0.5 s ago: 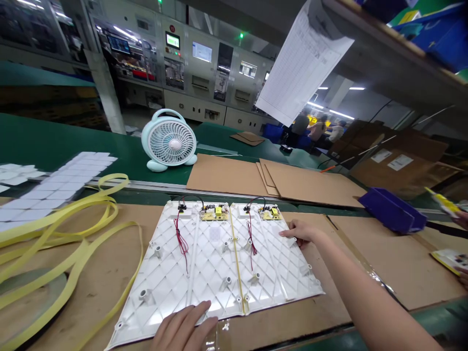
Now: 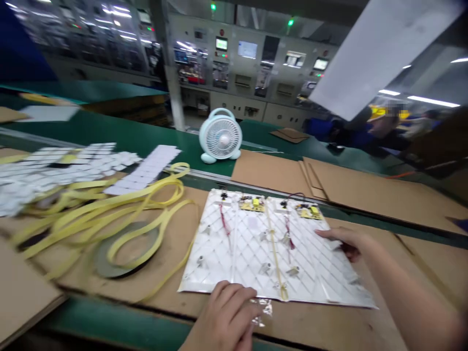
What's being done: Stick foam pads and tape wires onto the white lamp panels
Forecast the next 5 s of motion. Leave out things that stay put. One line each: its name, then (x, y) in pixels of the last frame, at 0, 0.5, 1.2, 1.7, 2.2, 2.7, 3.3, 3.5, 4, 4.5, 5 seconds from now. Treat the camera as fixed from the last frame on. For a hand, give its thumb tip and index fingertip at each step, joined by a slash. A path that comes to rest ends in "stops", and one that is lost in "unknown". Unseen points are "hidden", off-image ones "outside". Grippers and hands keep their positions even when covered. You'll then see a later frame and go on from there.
roll of black tape with yellow backing: (128, 249) (128, 249) (137, 257) (133, 260) (136, 264) (136, 256) (133, 260) stops
short black tape strip: hidden hidden hidden hidden hidden (163, 282) (232, 263) (278, 210) (257, 199) (258, 203) (251, 205)
left hand: (242, 319)/(260, 313) (121, 313)/(117, 322) (174, 257)/(168, 265) (172, 263)/(170, 273) (151, 239)/(155, 248) (160, 273)/(166, 277) (219, 219)/(229, 218) (232, 212)/(235, 213) (235, 213)/(242, 212) (237, 215)/(240, 216) (237, 217)/(246, 217)
right hand: (315, 229)/(329, 241) (314, 224)/(324, 220) (213, 284)/(214, 282) (177, 272)/(170, 272) (169, 301)/(175, 310) (172, 299)/(176, 303) (243, 250)/(250, 249) (280, 201)/(281, 201) (247, 220)/(261, 197) (255, 219)/(255, 200) (249, 222)/(251, 201)

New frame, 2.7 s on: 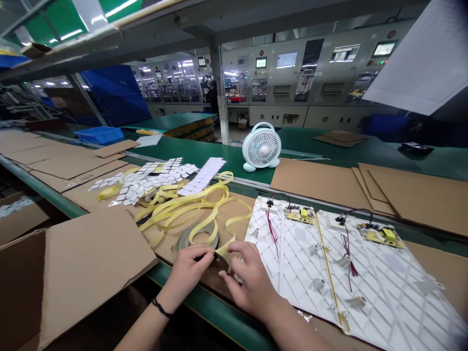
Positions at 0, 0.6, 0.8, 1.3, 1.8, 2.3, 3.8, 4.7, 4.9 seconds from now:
short black tape strip: (219, 258) (275, 253) (322, 214) (299, 204) (300, 207) (292, 209) (295, 213) (341, 211) (327, 210)
left hand: (217, 252)/(220, 257) (261, 218)/(270, 219) (273, 214)/(276, 216) (275, 215)/(282, 215) (278, 217)/(281, 219) (278, 219)/(287, 221) (287, 221)/(290, 223) (275, 219)/(279, 222) (273, 221)/(280, 225)
right hand: (227, 272)/(229, 275) (285, 244)/(292, 245) (325, 204)/(326, 206) (288, 222)/(303, 202) (297, 223)/(297, 204) (291, 225)/(292, 205) (290, 222)/(301, 206) (335, 229)/(336, 207) (341, 221)/(329, 209)

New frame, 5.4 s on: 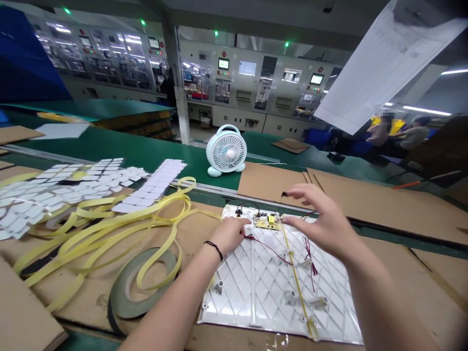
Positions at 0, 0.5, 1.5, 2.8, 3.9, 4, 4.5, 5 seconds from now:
short black tape strip: (284, 194) (246, 236) (247, 238) (248, 234) (251, 240) (251, 241) (247, 240) (247, 240)
left hand: (239, 234)/(252, 224) (238, 235)/(247, 209) (240, 235)/(248, 214) (244, 239)/(247, 241) (249, 238)/(253, 224) (249, 237)/(254, 224) (250, 238)/(259, 224) outside/(159, 345)
right hand: (284, 217)/(284, 199) (250, 241)/(249, 230) (251, 241)/(252, 234) (254, 238)/(248, 228) (288, 264)/(290, 240) (288, 264)/(289, 240) (289, 267)/(290, 239) (265, 297)/(257, 288)

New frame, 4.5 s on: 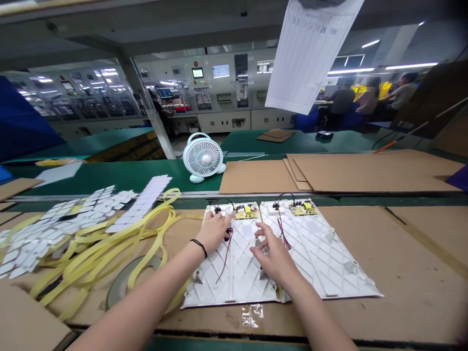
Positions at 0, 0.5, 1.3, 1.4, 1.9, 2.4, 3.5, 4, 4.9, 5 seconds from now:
roll of black tape with yellow backing: (130, 280) (130, 280) (129, 292) (128, 296) (130, 295) (131, 292) hidden (157, 261) stops
short black tape strip: hidden hidden hidden hidden hidden (149, 316) (305, 218) (323, 202) (300, 201) (299, 202)
left hand: (227, 231)/(233, 217) (138, 339)/(144, 330) (140, 328)/(155, 312) (131, 322)/(146, 296) (126, 327)/(137, 317) (144, 317)/(155, 307) (182, 260)/(183, 259) (276, 225)/(276, 227) (291, 222)/(292, 227) (292, 223)/(292, 228)
right hand: (255, 248)/(256, 225) (221, 275)/(214, 270) (156, 311)/(149, 315) (153, 325)/(148, 333) (151, 316)/(164, 315) (157, 319)/(162, 319) (302, 214)/(304, 209) (318, 232)/(331, 201) (299, 223)/(302, 200) (299, 223)/(300, 200)

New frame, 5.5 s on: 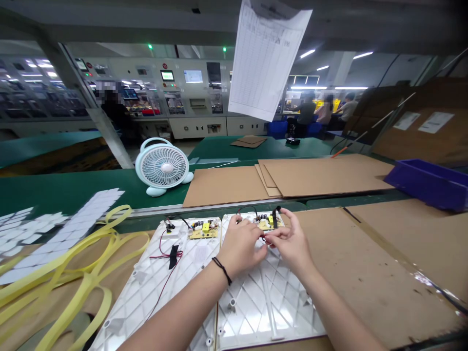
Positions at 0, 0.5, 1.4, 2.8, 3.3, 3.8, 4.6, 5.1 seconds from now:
white lamp panel with yellow back: (266, 276) (266, 276) (266, 276) (266, 276) (266, 276) (266, 276) (264, 280) (300, 306)
short black tape strip: (276, 215) (274, 217) hidden (251, 246) (250, 243) (251, 243) (252, 246) (262, 260)
left hand: (268, 244)/(265, 240) (256, 239)/(258, 241) (250, 243)/(255, 247) (243, 242)/(252, 218) (240, 246)/(250, 223) (248, 251)/(252, 251) (244, 240)/(244, 234) (237, 286)/(244, 268)

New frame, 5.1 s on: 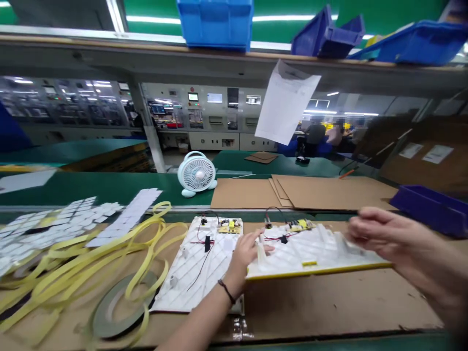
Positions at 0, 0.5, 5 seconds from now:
white lamp panel with yellow back: (311, 250) (255, 237) hidden
left hand: (265, 256)/(271, 245) (209, 198)/(211, 192) outside
right hand: (343, 229)/(346, 222) (296, 241)/(312, 210) (198, 302)/(192, 298)

